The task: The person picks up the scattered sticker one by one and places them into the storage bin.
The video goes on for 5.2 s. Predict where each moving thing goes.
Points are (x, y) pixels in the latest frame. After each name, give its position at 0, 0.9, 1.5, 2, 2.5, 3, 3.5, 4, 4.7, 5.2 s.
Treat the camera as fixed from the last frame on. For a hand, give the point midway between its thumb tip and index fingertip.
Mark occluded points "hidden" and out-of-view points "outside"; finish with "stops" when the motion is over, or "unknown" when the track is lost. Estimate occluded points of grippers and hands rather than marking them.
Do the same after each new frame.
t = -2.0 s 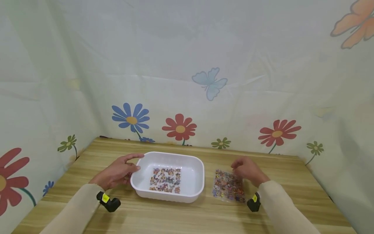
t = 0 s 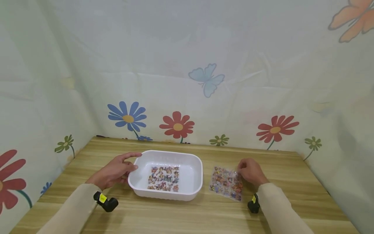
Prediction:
clear sticker sheet with small yellow and orange cartoons: (227, 181) (225, 171) (211, 169) (200, 168) (191, 167) (185, 166) (178, 166) (169, 169) (165, 171) (164, 176)
right hand: (234, 168) (230, 158) (216, 155) (207, 155) (198, 154) (192, 153) (185, 153) (176, 156) (170, 157) (170, 158)

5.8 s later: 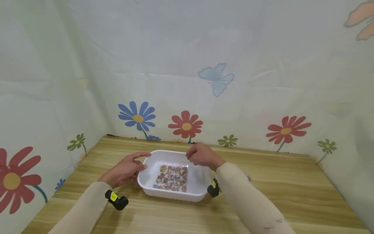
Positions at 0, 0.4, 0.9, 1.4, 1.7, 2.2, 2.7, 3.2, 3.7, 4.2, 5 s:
clear sticker sheet with pink cartoons and bows: (233, 184) (233, 184) (233, 184) (233, 184) (238, 183) (239, 182) (238, 182) (237, 181) (240, 176) (241, 173) (237, 169)
right hand: (185, 158) (198, 156) (216, 161) (233, 169) (240, 174) (239, 173) (238, 174) (237, 168) (237, 160) (238, 157) (233, 152)

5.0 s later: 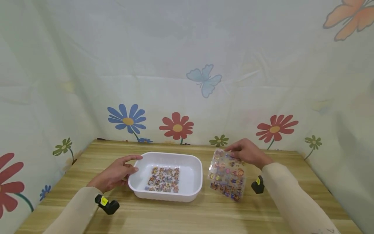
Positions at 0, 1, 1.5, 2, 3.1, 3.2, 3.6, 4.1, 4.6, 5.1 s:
clear sticker sheet with pink cartoons and bows: (227, 168) (203, 166) (196, 167) (188, 169) (171, 176) (169, 176) (166, 178) stops
right hand: (223, 152) (201, 150) (194, 151) (185, 153) (170, 160) (169, 160) (164, 161) (161, 162) (163, 161) (166, 160)

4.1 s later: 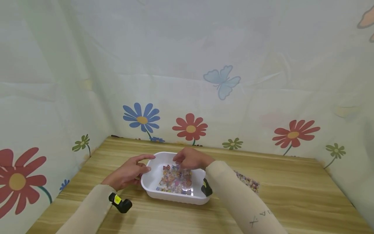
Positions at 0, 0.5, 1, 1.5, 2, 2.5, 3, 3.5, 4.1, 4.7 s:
right hand: (174, 163) (176, 162) (179, 161) (182, 162) (198, 159) (217, 162) (230, 166) (242, 170) (244, 181) (242, 181)

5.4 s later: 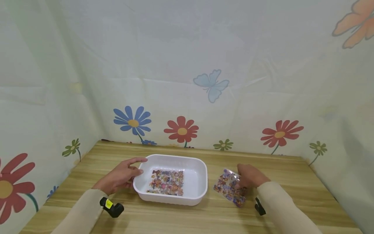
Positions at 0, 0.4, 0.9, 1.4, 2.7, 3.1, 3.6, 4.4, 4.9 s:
clear sticker sheet with blue and purple cartoons: (231, 186) (231, 187) (231, 187) (230, 185) (227, 173) (225, 170) (209, 170) (192, 171) (182, 172)
right hand: (232, 180) (233, 180) (234, 179) (236, 175) (228, 159) (226, 157) (212, 156) (194, 157) (185, 158)

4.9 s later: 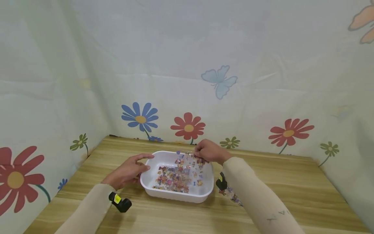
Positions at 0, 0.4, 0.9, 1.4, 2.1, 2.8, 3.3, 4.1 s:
clear sticker sheet with blue and purple cartoons: (188, 169) (181, 171) (175, 174) (173, 177) stops
right hand: (191, 155) (185, 156) (180, 159) (178, 159) (183, 159) (204, 159) (219, 164) (243, 179)

